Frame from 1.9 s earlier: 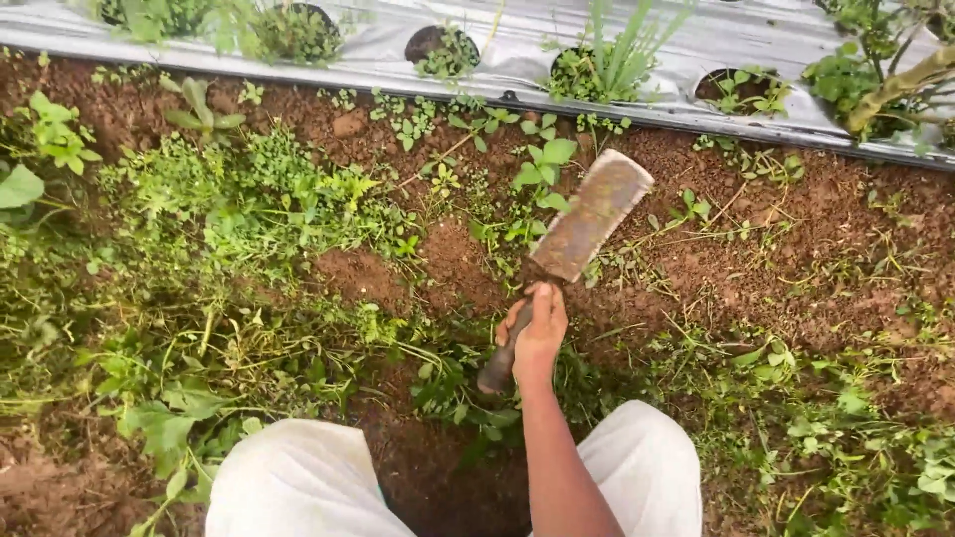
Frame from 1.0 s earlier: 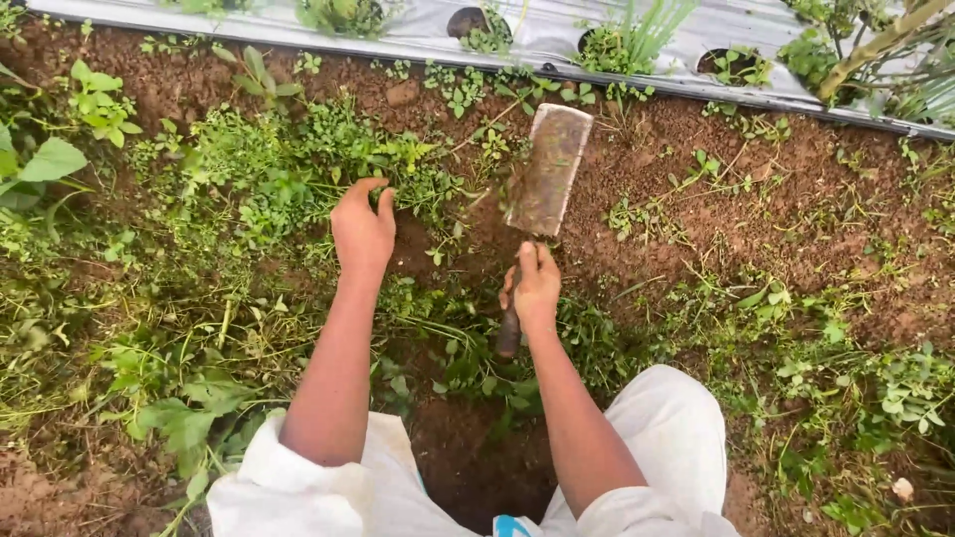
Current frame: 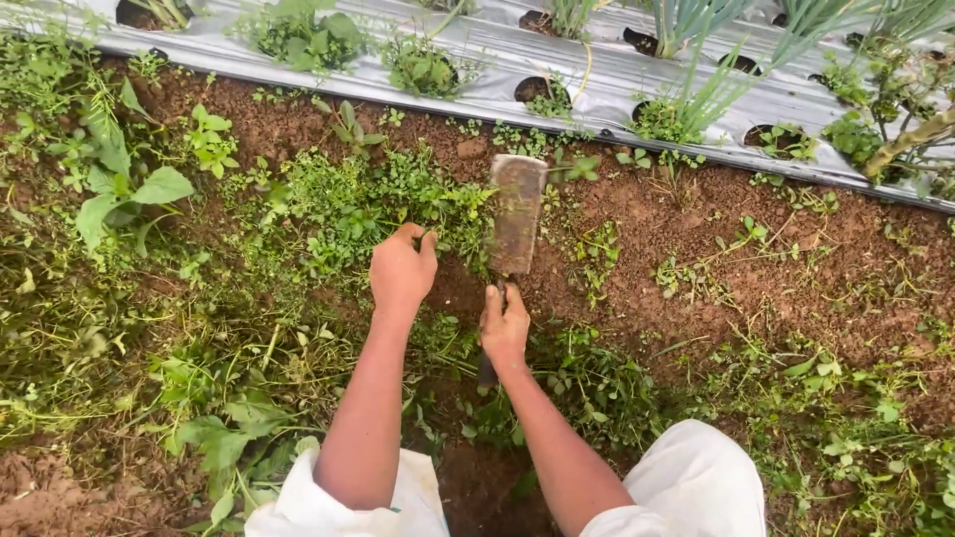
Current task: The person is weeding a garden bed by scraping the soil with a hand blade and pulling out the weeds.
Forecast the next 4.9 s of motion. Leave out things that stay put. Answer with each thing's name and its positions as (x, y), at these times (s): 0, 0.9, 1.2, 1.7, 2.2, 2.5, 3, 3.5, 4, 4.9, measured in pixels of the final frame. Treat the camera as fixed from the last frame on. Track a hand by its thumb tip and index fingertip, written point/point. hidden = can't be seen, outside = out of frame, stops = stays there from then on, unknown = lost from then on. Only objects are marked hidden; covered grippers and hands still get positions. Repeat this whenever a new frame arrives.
cleaver-like hand blade: (510, 246) (474, 238) (443, 238) (438, 218) (400, 210) (384, 232) (393, 259) (389, 276) (375, 244) (406, 255)
clump of small-leaved weeds: (406, 201) (365, 195) (335, 195) (314, 195) (297, 193) (290, 221) (267, 216) (280, 236) (282, 269) (299, 314)
left hand: (429, 234)/(426, 240) (393, 228)/(389, 228) (357, 227)/(312, 207) (339, 225)/(297, 205) (315, 223)/(315, 213) (293, 226)/(293, 219) (268, 226)/(270, 220) (296, 253)/(289, 258) (292, 276)/(303, 291) (226, 252)/(201, 233)
right hand: (490, 289)/(484, 296) (462, 288)/(467, 294) (443, 284)/(446, 296) (437, 271)/(439, 275) (412, 263)/(415, 265) (406, 287)/(410, 278) (416, 303)/(421, 298) (411, 318)/(415, 315) (400, 298)/(407, 287) (419, 323)/(425, 308)

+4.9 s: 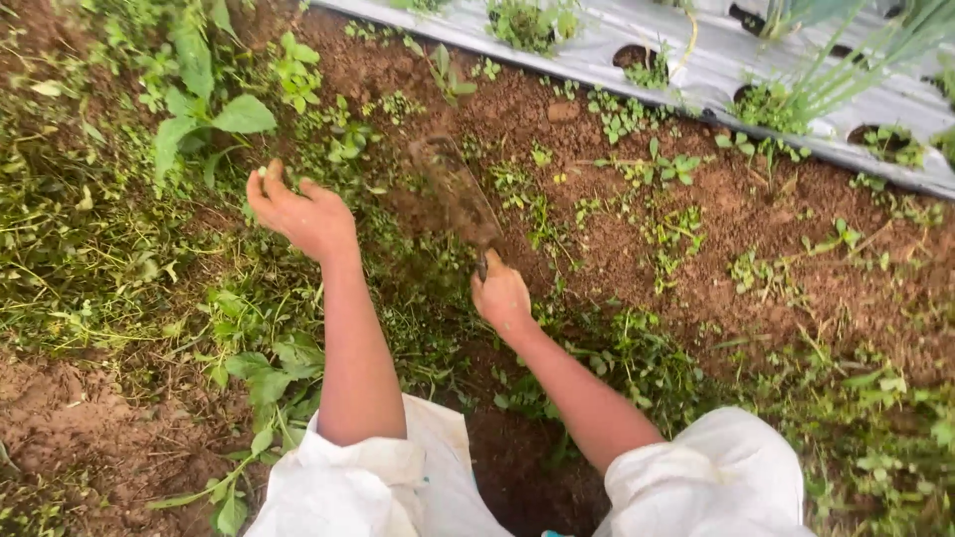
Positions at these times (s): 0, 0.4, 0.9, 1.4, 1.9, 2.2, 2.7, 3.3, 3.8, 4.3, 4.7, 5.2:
cleaver-like hand blade: (470, 218) (559, 222) (686, 412) (654, 460) (548, 422) (559, 408) (701, 473) (552, 420) (493, 367) (465, 323) (390, 286) (372, 320)
bunch of cut leafy weeds: (284, 351) (284, 351) (284, 351) (284, 351) (284, 351) (284, 351) (284, 351) (284, 351) (284, 351) (284, 351) (302, 365) (301, 366)
left hand: (305, 192)/(282, 170) (327, 183)/(301, 165) (371, 178)/(347, 165) (382, 177)/(355, 164) (402, 169)/(376, 160) (391, 170)/(366, 174) (402, 175)/(377, 158) (372, 176)/(347, 161) (351, 158)/(287, 154) (245, 269)/(207, 270) (287, 334)/(264, 317) (303, 391)/(280, 391)
right hand: (476, 288)/(482, 274) (555, 280)/(559, 273) (627, 428)/(629, 431) (602, 480)/(610, 477) (527, 444)/(530, 455) (558, 453)/(563, 458) (650, 499)/(655, 492) (533, 459)/(538, 475) (500, 417)/(510, 417) (471, 354)/(487, 353) (437, 325)/(437, 310) (401, 336)/(392, 323)

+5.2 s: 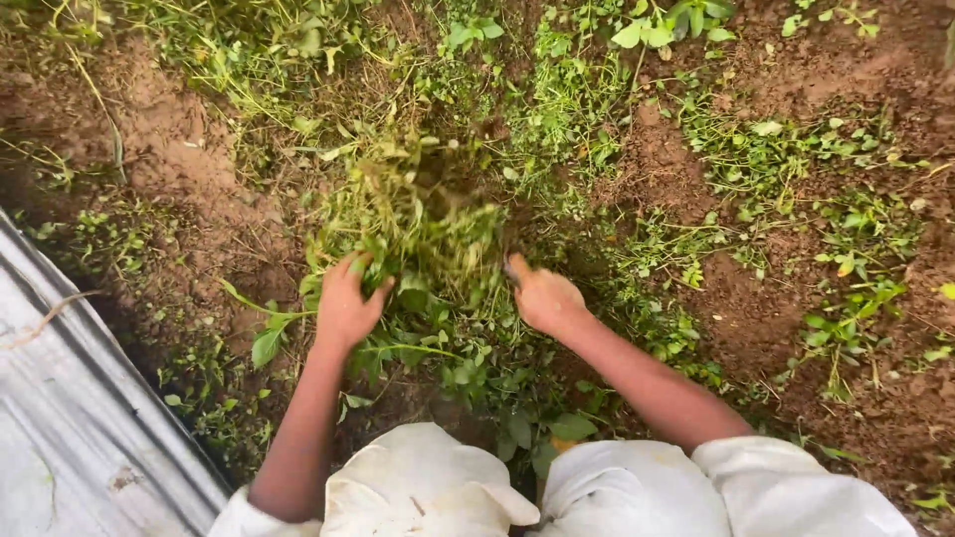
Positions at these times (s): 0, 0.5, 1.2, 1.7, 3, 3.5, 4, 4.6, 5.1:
cleaver-like hand blade: (500, 251) (555, 257) (598, 348) (583, 438) (481, 289) (510, 339) (446, 362) (436, 345) (478, 306)
bunch of cut leafy weeds: (403, 254) (365, 286) (365, 286) (365, 279) (346, 243) (380, 227) (369, 235) (265, 209) (260, 199)
left hand: (392, 279)/(369, 261) (503, 464)/(533, 415) (477, 400)/(486, 395) (422, 300)/(428, 293) (247, 328)/(221, 311) (312, 312)/(302, 286) (247, 310)/(259, 285) (183, 319)/(168, 302) (240, 308)/(205, 301)
right hand: (520, 289)/(518, 266) (555, 329)/(558, 304) (627, 419)/(632, 393) (610, 455)/(639, 460) (495, 289)/(527, 292) (531, 353)/(573, 368) (463, 361)/(496, 352) (457, 341)/(488, 339) (513, 332)/(534, 329)

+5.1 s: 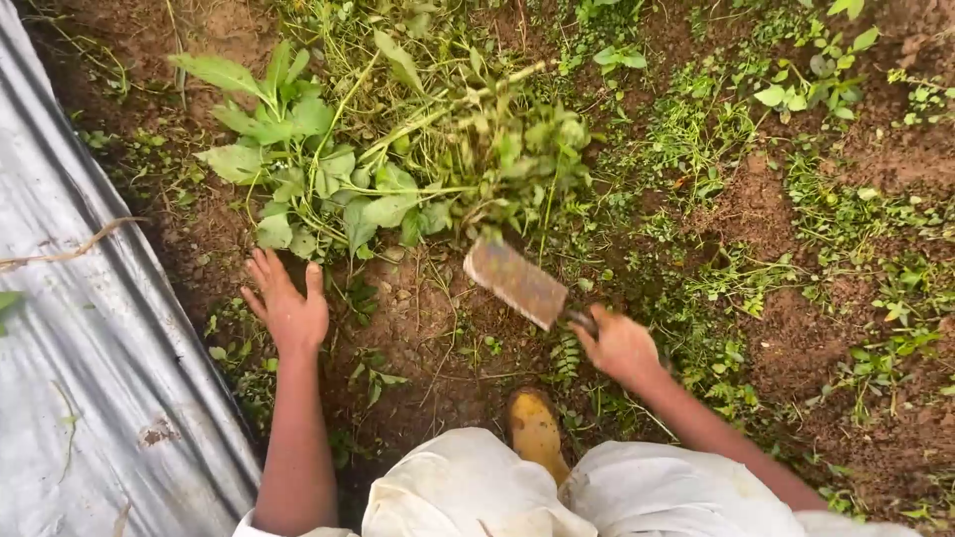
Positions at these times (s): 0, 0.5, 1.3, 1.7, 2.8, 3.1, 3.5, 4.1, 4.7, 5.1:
cleaver-like hand blade: (542, 300) (630, 269) (654, 230) (646, 189) (651, 64) (625, 55) outside outside outside outside
bunch of cut leafy weeds: (366, 157) (356, 151) (356, 151) (357, 155) (354, 160) (345, 160) stops
left hand: (315, 263)/(269, 251) (332, 241)/(275, 226) (334, 226)/(291, 230) (402, 225)/(347, 216) (414, 240)/(371, 232) (412, 258)/(369, 233) (416, 264)/(373, 238) (414, 259)/(375, 235) (415, 251)/(379, 233) (349, 191)/(316, 180)
right hand: (578, 328)/(592, 329) (611, 335)/(628, 322) (627, 269)/(620, 281) (628, 228)/(613, 247) (640, 104)/(640, 122) (621, 82)/(624, 101) outside outside outside outside

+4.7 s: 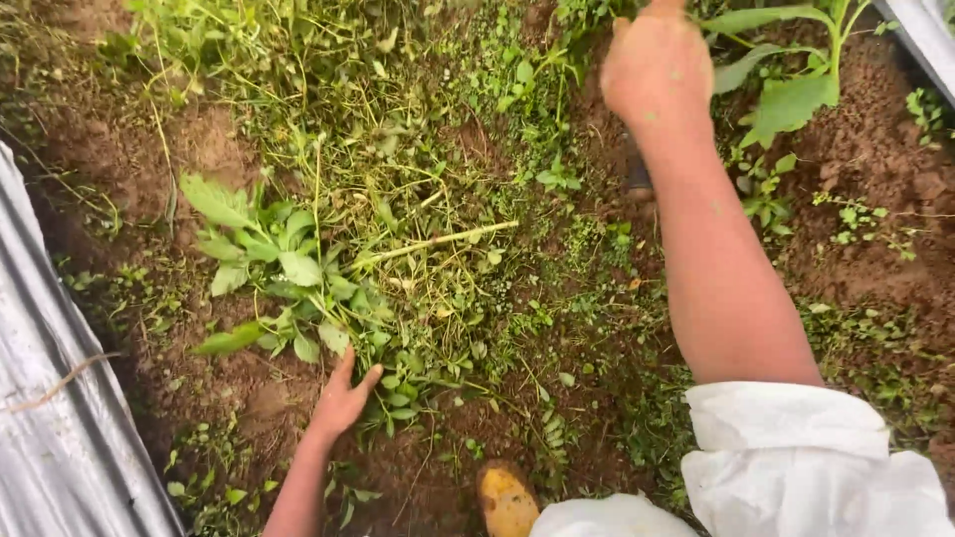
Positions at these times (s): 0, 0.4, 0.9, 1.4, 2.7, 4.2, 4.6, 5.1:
cleaver-like hand blade: (645, 45) outside (601, 21) outside (573, 114) (478, 256) (465, 235) (476, 274)
left hand: (382, 370)/(351, 349) (317, 315)/(287, 304) (331, 322)/(291, 320) (323, 327)/(296, 324) (316, 332)/(297, 326) (312, 320)/(281, 309) (293, 329)/(278, 327) (317, 322)/(263, 330)
right hand: (629, 25)/(654, 27) (643, 20)/(650, 26) (596, 81)/(609, 84) (690, 90)/(708, 85) (538, 193)/(550, 193) (482, 283)/(480, 301) (477, 252)/(479, 273) (483, 279)/(485, 308)

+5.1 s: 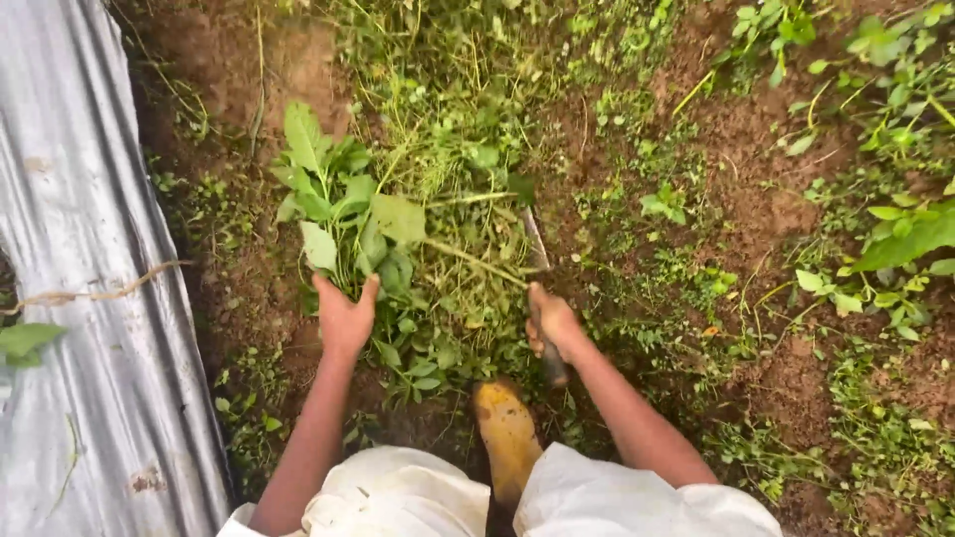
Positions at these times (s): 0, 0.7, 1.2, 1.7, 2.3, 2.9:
cleaver-like hand blade: (537, 268) (564, 135) (501, 206) (557, 252) (522, 161) (469, 168)
bunch of cut leafy weeds: (388, 224) (331, 226) (356, 223) stops
left hand: (372, 278)/(317, 270) (341, 270)/(304, 286) (370, 284)/(316, 278) (378, 293)/(314, 294) (384, 320)/(328, 297) (370, 313)/(307, 290)
right hand: (544, 276)/(537, 305) (556, 175)/(541, 203) (517, 231)/(517, 246) (550, 297)/(542, 322) (523, 196)/(512, 224) (476, 180)/(476, 208)

